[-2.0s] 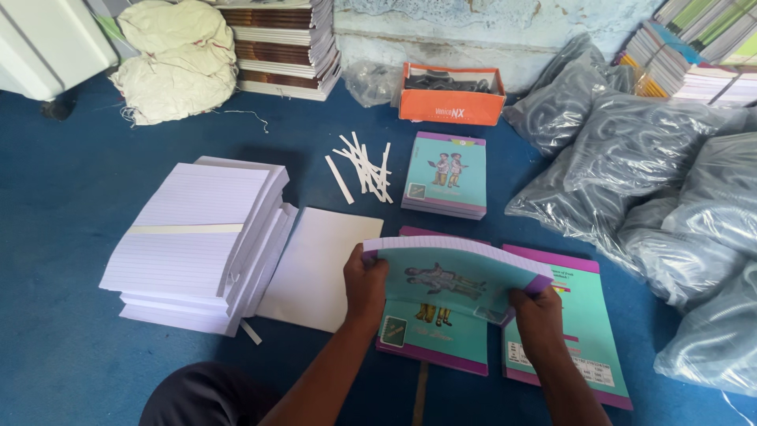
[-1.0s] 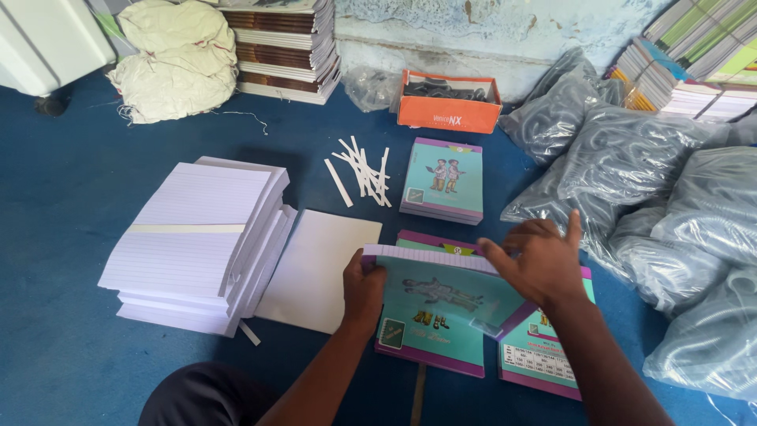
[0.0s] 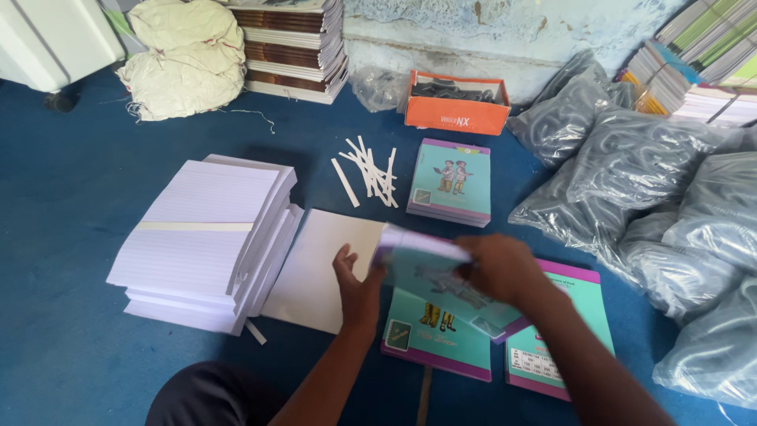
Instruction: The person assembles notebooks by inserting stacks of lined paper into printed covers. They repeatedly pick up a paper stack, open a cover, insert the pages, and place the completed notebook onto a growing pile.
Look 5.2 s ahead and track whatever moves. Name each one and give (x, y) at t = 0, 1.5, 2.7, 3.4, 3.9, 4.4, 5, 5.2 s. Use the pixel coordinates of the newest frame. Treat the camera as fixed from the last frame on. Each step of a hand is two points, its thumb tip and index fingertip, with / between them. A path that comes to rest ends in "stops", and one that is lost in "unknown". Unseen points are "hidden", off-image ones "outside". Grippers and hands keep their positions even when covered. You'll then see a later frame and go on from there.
teal and purple covered notebook: (455, 284) (473, 275) stops
left hand: (384, 265)/(350, 244) (439, 264)/(427, 252) (433, 265)/(425, 252) (432, 263)/(424, 256) (438, 263)/(429, 253) (426, 274)/(424, 260) (426, 277)/(412, 266) (428, 277)/(416, 266)
right hand: (457, 273)/(452, 255) (496, 288)/(500, 280) (495, 286)/(506, 274) (492, 286)/(501, 274) (497, 286)/(507, 273) (499, 292)/(509, 273) (508, 305)/(507, 287) (512, 306)/(510, 290)

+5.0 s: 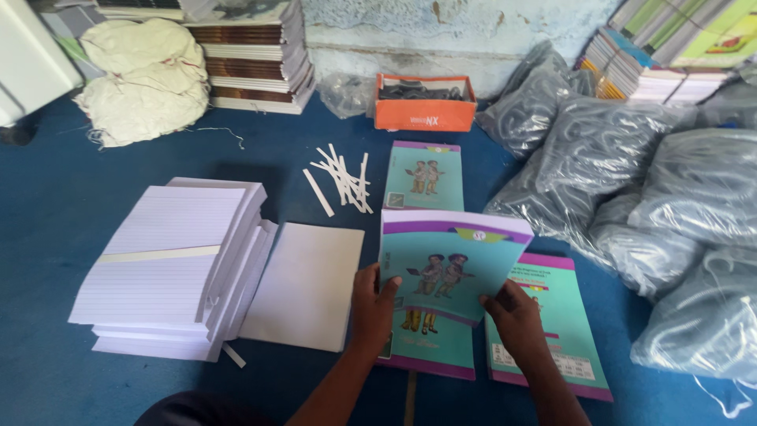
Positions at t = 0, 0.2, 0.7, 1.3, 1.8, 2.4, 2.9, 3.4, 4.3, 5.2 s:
teal and purple covered notebook: (446, 271) (448, 269) (450, 268) (444, 227) (442, 164) (433, 146) (429, 156) stops
left hand: (400, 276)/(387, 267) (402, 277)/(390, 267) (406, 275)/(393, 273) (405, 237)/(392, 240) (410, 157)/(400, 161) (407, 143)/(401, 147) (405, 154)/(399, 157) (406, 156)/(398, 160) stops
right hand: (483, 297)/(482, 280) (487, 298)/(485, 282) (492, 296)/(491, 285) (488, 258)/(485, 252) (482, 178)/(479, 178) (466, 152)/(464, 159) (459, 162)/(459, 168) stops

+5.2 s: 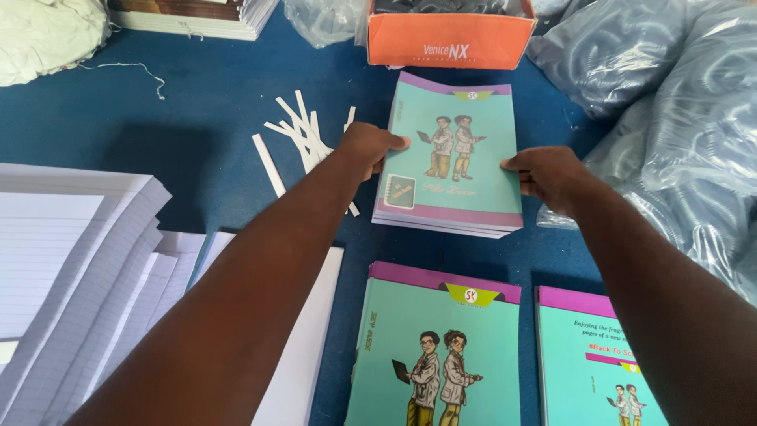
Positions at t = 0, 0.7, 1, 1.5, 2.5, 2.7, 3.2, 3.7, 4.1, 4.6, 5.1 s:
left hand: (407, 141)/(397, 144) (411, 148)/(387, 139) (411, 146)/(385, 141) (409, 144)/(383, 150) (376, 123)/(376, 159) (362, 165)/(361, 205) (372, 317)/(362, 297) (403, 250)/(363, 201) (405, 238)/(371, 216) (415, 248)/(387, 216) (412, 252)/(360, 199)
right hand: (504, 159)/(505, 166) (502, 167)/(509, 174) (502, 164)/(511, 176) (498, 163)/(507, 174) (538, 147)/(545, 165) (562, 168)/(562, 182) (535, 312)/(534, 295) (502, 306)/(514, 304) (512, 259)/(521, 240) (501, 258)/(505, 246) (503, 253)/(510, 245)

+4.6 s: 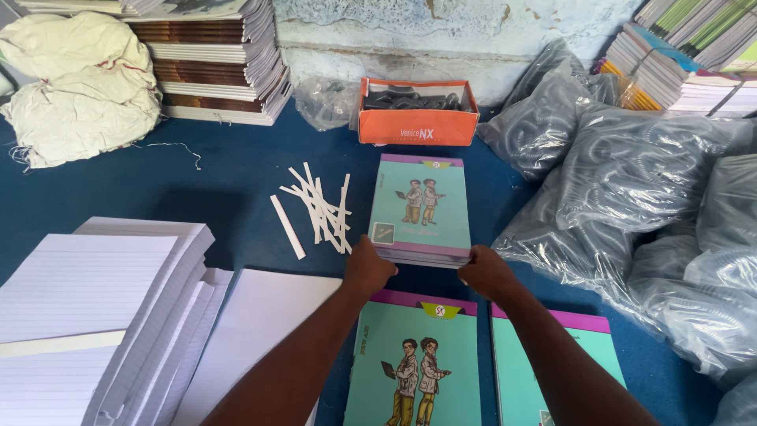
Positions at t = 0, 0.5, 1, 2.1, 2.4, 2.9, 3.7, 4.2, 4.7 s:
white paper strip: (59, 343) (59, 343) (59, 343) (59, 343) (59, 343) (59, 343) (45, 343) (157, 358) (279, 374)
left hand: (395, 269)/(374, 247) (393, 272)/(353, 235) (368, 321)/(346, 284) outside/(335, 417) outside/(331, 422) (190, 419)/(191, 388) (134, 404)/(110, 355) outside/(141, 368) outside/(197, 394)
right hand: (460, 274)/(463, 266) (461, 270)/(468, 265) (471, 311)/(484, 289) outside/(471, 409) outside/(467, 411) outside/(464, 413) outside/(457, 419) outside/(459, 420) outside/(446, 411)

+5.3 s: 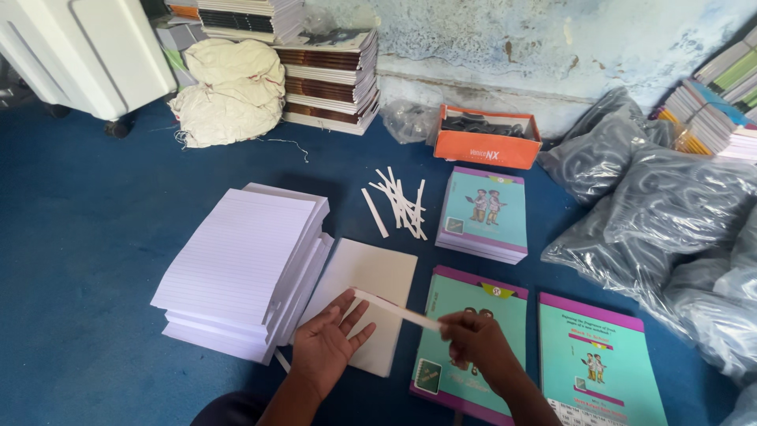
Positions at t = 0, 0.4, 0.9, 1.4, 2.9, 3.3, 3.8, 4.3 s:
white paper strip: (399, 310) (408, 284) (394, 216) (387, 217) stops
left hand: (333, 307)/(351, 293) (328, 307)/(345, 293) (325, 300)/(344, 293) (325, 299)/(342, 296) (220, 318)/(204, 325) (208, 307)/(216, 309) (207, 280)/(224, 288) (212, 287)/(224, 289)
right hand: (447, 328)/(441, 325) (439, 306)/(436, 302) (412, 235)/(411, 232) (400, 248)/(399, 234) (314, 295)/(321, 281) (294, 300)/(306, 283) (276, 279)/(288, 278) (259, 254)/(269, 270)

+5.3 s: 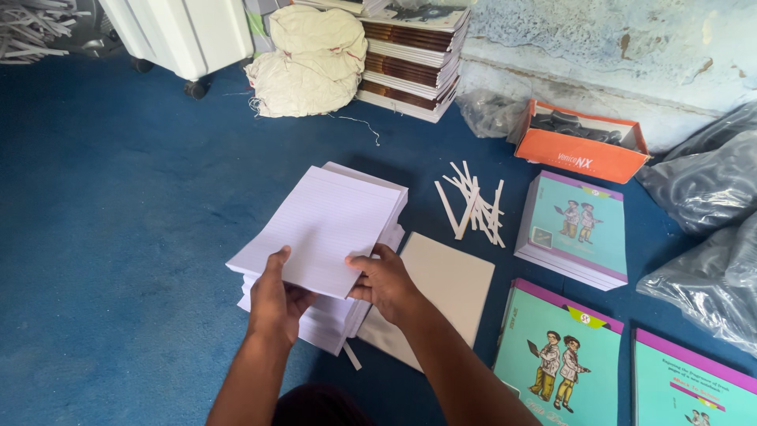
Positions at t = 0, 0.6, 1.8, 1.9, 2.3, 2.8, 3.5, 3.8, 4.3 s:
sheaf of lined paper: (319, 230) (319, 227) (322, 226) (325, 225) (374, 225) (503, 295) (547, 372) (538, 375) (535, 375)
left hand: (285, 254)/(297, 266) (292, 254)/(300, 258) (301, 256)/(281, 255) (306, 257)/(284, 255) (355, 266)/(334, 258) (404, 286)/(441, 314) (532, 386)/(498, 356) (524, 389)/(498, 355) (519, 392)/(497, 356)
right hand: (350, 257)/(361, 250) (332, 235)/(371, 247) (354, 232)/(355, 230) (359, 233)/(362, 226) (414, 244)/(413, 230) (559, 334)/(547, 314) (598, 408)/(598, 394) (586, 408)/(591, 396) (593, 404)/(583, 411)

